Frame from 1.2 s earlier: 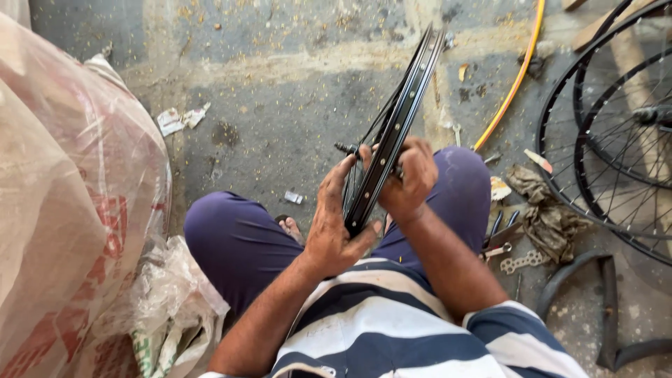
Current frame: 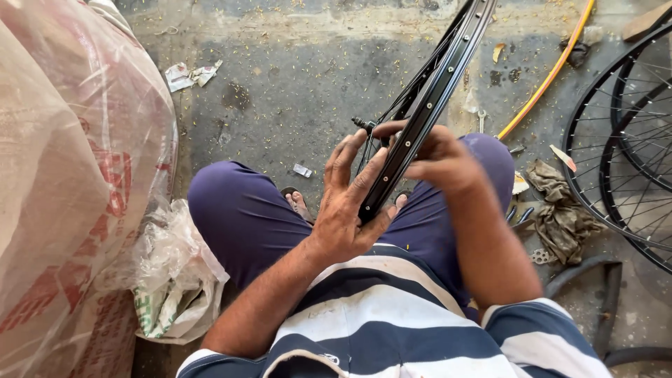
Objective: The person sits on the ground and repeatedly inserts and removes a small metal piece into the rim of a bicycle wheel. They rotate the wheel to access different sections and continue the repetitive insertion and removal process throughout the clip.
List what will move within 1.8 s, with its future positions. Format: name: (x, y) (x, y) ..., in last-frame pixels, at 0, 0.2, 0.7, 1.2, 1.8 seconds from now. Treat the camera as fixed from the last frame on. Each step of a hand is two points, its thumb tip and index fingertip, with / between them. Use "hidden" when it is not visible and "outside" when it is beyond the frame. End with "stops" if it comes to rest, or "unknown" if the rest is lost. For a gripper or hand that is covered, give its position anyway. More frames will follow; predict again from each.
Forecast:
right hand: (399, 174)/(383, 137) (396, 150)/(404, 127) (435, 160)/(415, 127) (390, 171)/(382, 146) (415, 159)/(393, 140)

